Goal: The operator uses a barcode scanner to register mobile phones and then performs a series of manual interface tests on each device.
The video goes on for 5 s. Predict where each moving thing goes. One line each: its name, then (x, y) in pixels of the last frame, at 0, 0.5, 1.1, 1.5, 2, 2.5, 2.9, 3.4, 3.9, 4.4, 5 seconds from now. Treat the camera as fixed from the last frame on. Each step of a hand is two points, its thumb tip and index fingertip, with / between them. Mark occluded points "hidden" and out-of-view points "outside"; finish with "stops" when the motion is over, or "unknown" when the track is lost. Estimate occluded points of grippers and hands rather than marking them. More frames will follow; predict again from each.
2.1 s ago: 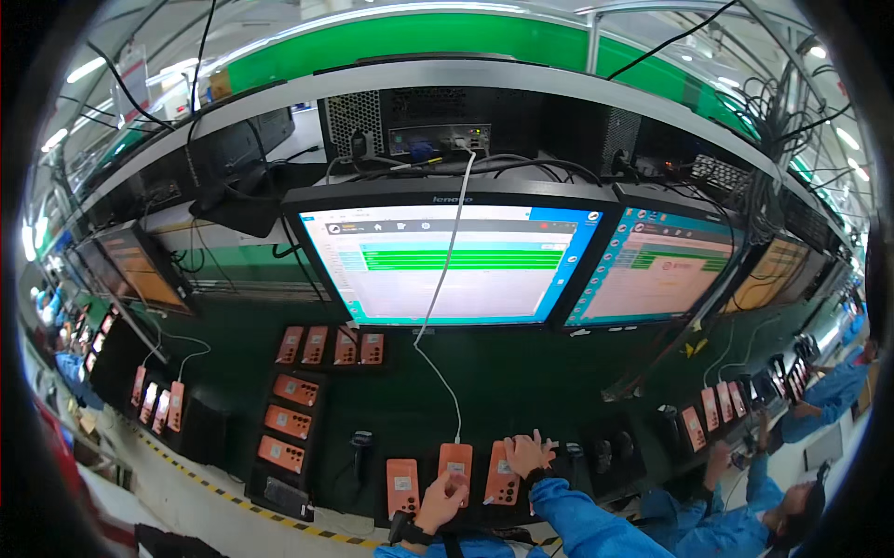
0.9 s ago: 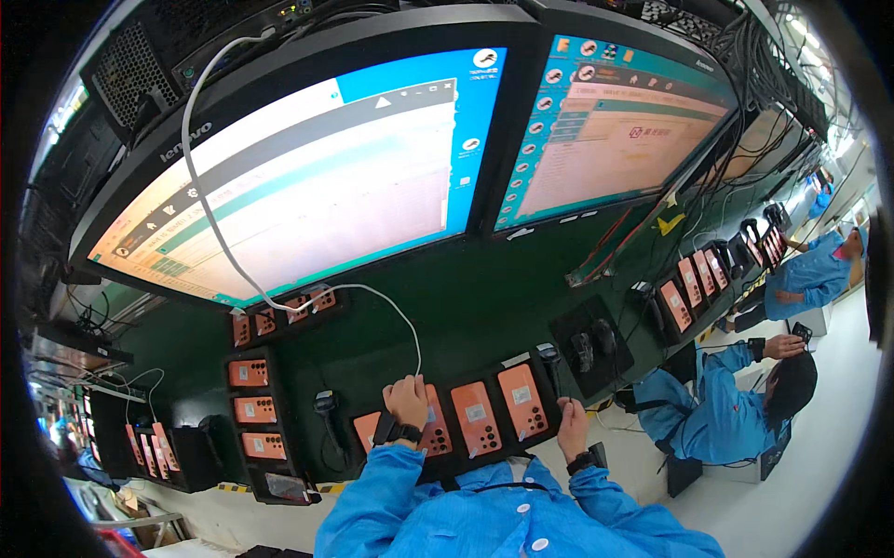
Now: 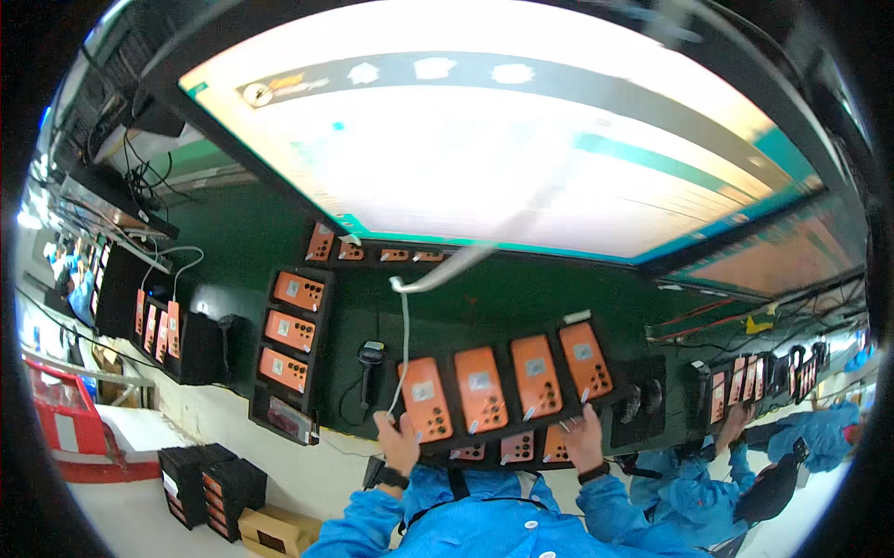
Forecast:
black tray of orange phones: (506, 386) (481, 251) (511, 249) stops
white USB cable: (402, 289) (388, 250) (404, 254) (586, 276) (502, 277) (421, 284) (452, 296) (521, 277) (454, 261) (342, 287) (556, 310)
black barcode scanner: (370, 363) (370, 363) (370, 363) (374, 355) (380, 406) (399, 427) (368, 377) stops
orange phone: hidden (420, 418) (420, 418) (420, 418) (420, 418) (420, 418) (420, 418) (423, 407) (428, 424) (424, 435) (420, 398)
left hand: (406, 414)/(391, 420) (396, 358)/(392, 358) (424, 392)/(430, 392) (382, 371)/(364, 358) (392, 425)/(385, 422) (404, 449)/(399, 445) (376, 396)/(368, 385) (450, 409)/(430, 380) (427, 413)/(425, 397) (423, 431)/(422, 416) (418, 387)/(406, 361)
right hand: (588, 405)/(581, 408) (525, 278)/(520, 279) (430, 370)/(418, 370) (533, 407)/(515, 414) (524, 425)/(514, 437) (448, 404)/(439, 408) (471, 412)/(462, 425) (477, 408)/(470, 406) (447, 394)/(446, 390) (432, 421)/(432, 416) (560, 423)/(564, 414)

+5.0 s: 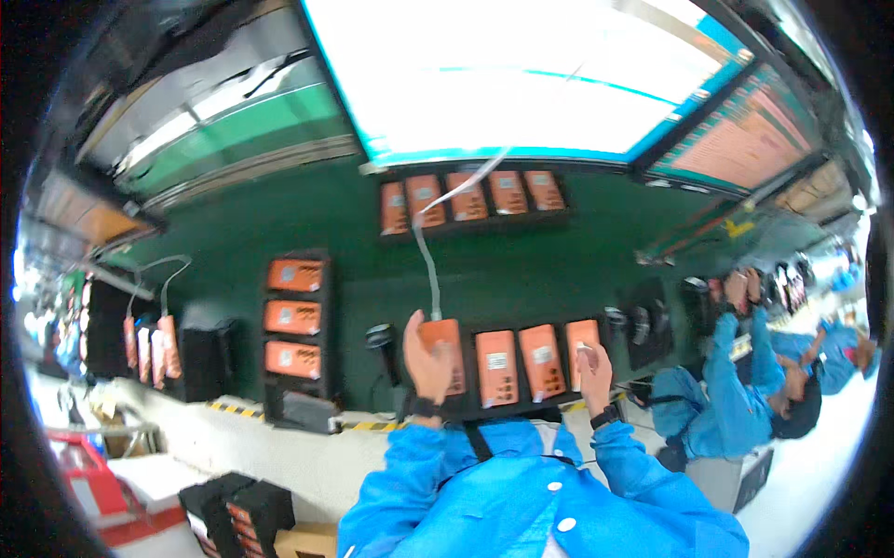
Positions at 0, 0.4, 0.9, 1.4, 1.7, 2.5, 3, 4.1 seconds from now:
black barcode scanner: (615, 324) (602, 327) (599, 362) (620, 342) (597, 331) (618, 322) stops
orange phone: (583, 349) (583, 349) (583, 349) (583, 349) (579, 356) (577, 358) (599, 367) (600, 360)
black USB cable: hidden hidden hidden hidden hidden (624, 300) (611, 308) (595, 319)
left hand: (438, 344)/(422, 319) (518, 376)/(515, 361) (530, 368)/(530, 359) (552, 355)/(553, 343) (561, 352)/(562, 331) (568, 340)/(557, 324) (581, 361)/(581, 349) (567, 372)/(563, 357)
right hand: (581, 355)/(582, 346) (597, 345)/(604, 338) (592, 387)/(590, 381) (605, 364)/(606, 361) (589, 351)/(591, 347) (614, 323)/(612, 324) (601, 342)/(599, 340) (594, 338)/(591, 335)

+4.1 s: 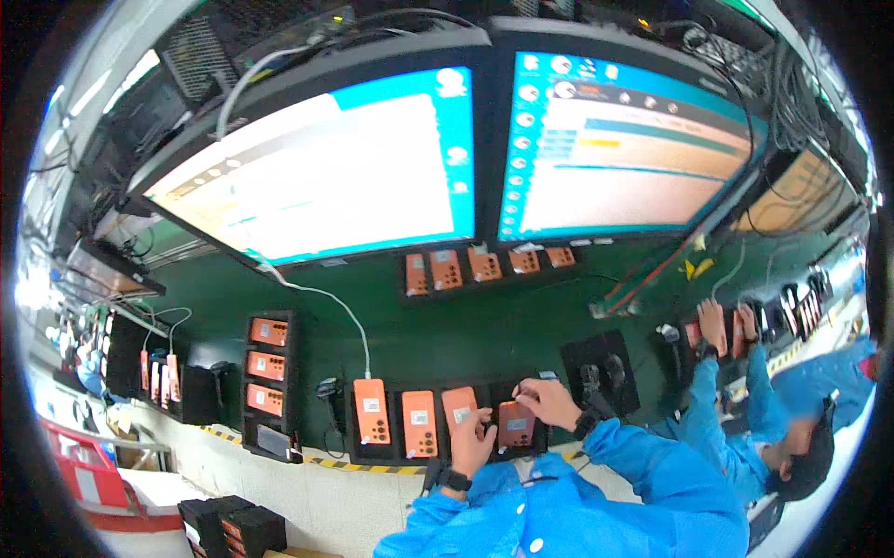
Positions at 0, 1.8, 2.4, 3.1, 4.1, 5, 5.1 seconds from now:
orange phone: (515, 423) (483, 403) stops
white USB cable: hidden (116, 298) (116, 298) (114, 299) (135, 310) stops
black barcode scanner with blue light: hidden hidden (160, 357) (160, 357) (190, 361) (161, 395) (162, 396)
left hand: (493, 431)/(489, 416) (225, 489)/(229, 487) (161, 377)/(155, 370) (154, 389)/(154, 378) (181, 368)/(183, 366) (157, 405)/(159, 404) (158, 406)/(159, 404)
right hand: (520, 399)/(519, 395) (192, 450)/(193, 445) (159, 396)/(161, 396) (150, 364)/(154, 364) (162, 384)/(174, 382) (164, 377)/(173, 381) (163, 376)/(172, 380)

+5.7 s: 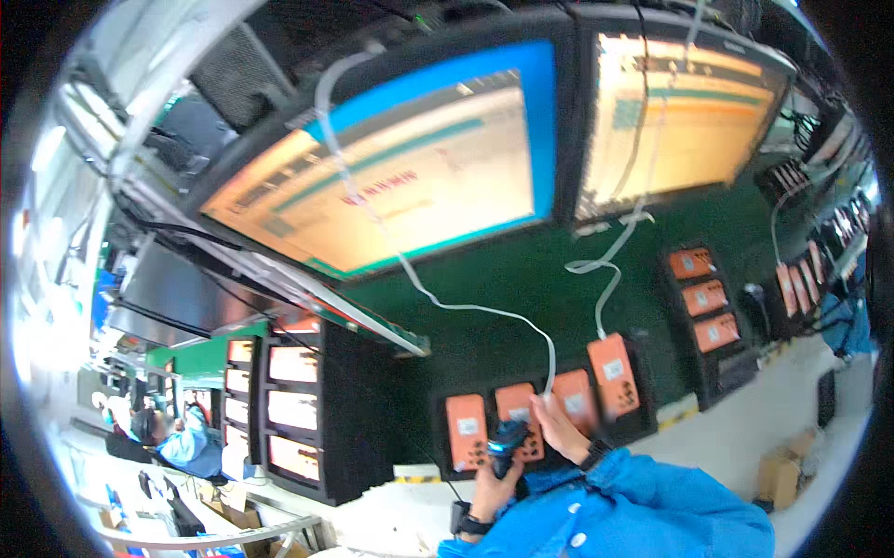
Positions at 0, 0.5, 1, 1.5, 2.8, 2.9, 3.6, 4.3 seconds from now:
white USB cable: (423, 290) (426, 281) (422, 285) (423, 283) (393, 277) stops
black barcode scanner with blue light: (506, 444) (503, 439) (427, 394) (431, 382) stops
orange phone: (520, 417) (520, 417) (520, 417) (519, 423) (514, 400) stops
white USB cable: (615, 251) (615, 251) (615, 251) (615, 251) (613, 233) (610, 239) (679, 250) (665, 277)
black barcode scanner: (640, 346) (640, 346) (640, 346) (640, 346) (640, 346) (640, 346) (638, 347) (606, 413)
left hand: (517, 460)/(510, 459) (513, 458)/(506, 451) (435, 404)/(422, 398) (510, 425)/(509, 415) (531, 421)/(522, 394) (531, 419)/(522, 392) (525, 417)/(517, 390) (535, 419)/(526, 393)
right hand: (534, 404)/(530, 397) (537, 393)/(529, 401) (513, 401)/(525, 407) (544, 395)/(538, 401) (589, 323)/(594, 332) (590, 328)/(594, 334) (630, 355)/(644, 352) (606, 429)/(615, 413)

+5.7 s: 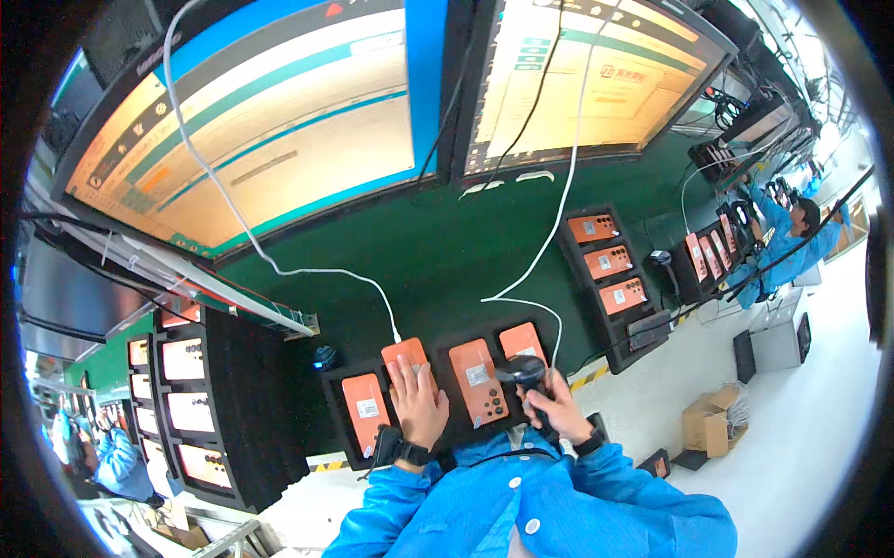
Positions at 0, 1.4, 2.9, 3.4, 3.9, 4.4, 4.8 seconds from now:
white USB cable: (542, 251) (475, 259) (505, 299) hidden hidden hidden hidden
black barcode scanner: (525, 375) (547, 323) (547, 323) hidden hidden hidden hidden
orange phone: (478, 381) (488, 397) (519, 375) hidden hidden hidden hidden
left hand: (439, 393)/(427, 372) (477, 393)/(469, 375) (630, 446)/(631, 438) (691, 396)/(689, 392) (723, 330)/(720, 329) (729, 306)/(725, 304) (730, 308)/(725, 306)
right hand: (531, 393)/(534, 377) (490, 370)/(484, 366) (560, 505)/(559, 503) (667, 450)/(661, 449) (693, 431)/(687, 433) (718, 401)/(714, 404) (730, 364)/(727, 368)

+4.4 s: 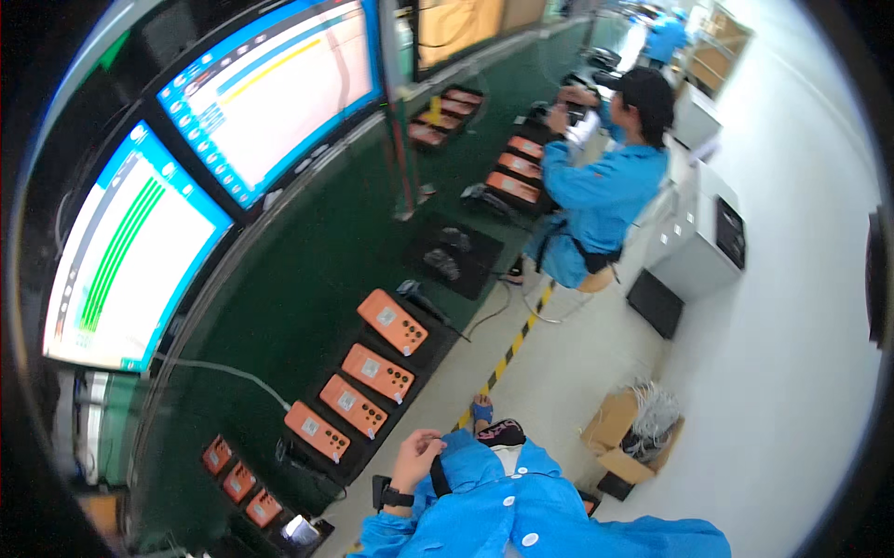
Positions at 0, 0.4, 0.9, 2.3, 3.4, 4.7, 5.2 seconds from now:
white USB cable: (210, 365) (210, 365) (210, 365) (210, 365) (268, 258) (184, 360) (200, 359)
black barcode scanner: (293, 456) (293, 456) (293, 456) (293, 456) (293, 456) (336, 435) (369, 441)
left hand: (439, 442)/(439, 434) (441, 447)/(437, 440) (416, 444)/(414, 437) (323, 428)/(304, 429) (327, 430)/(317, 424) (362, 444)/(355, 445) (391, 443)/(389, 450)
right hand: (568, 480)/(564, 483) (579, 418)/(577, 423) (564, 416)/(564, 421) (352, 380)/(359, 381) (356, 359)/(361, 368) (353, 351)/(359, 376) (378, 350)/(380, 382)

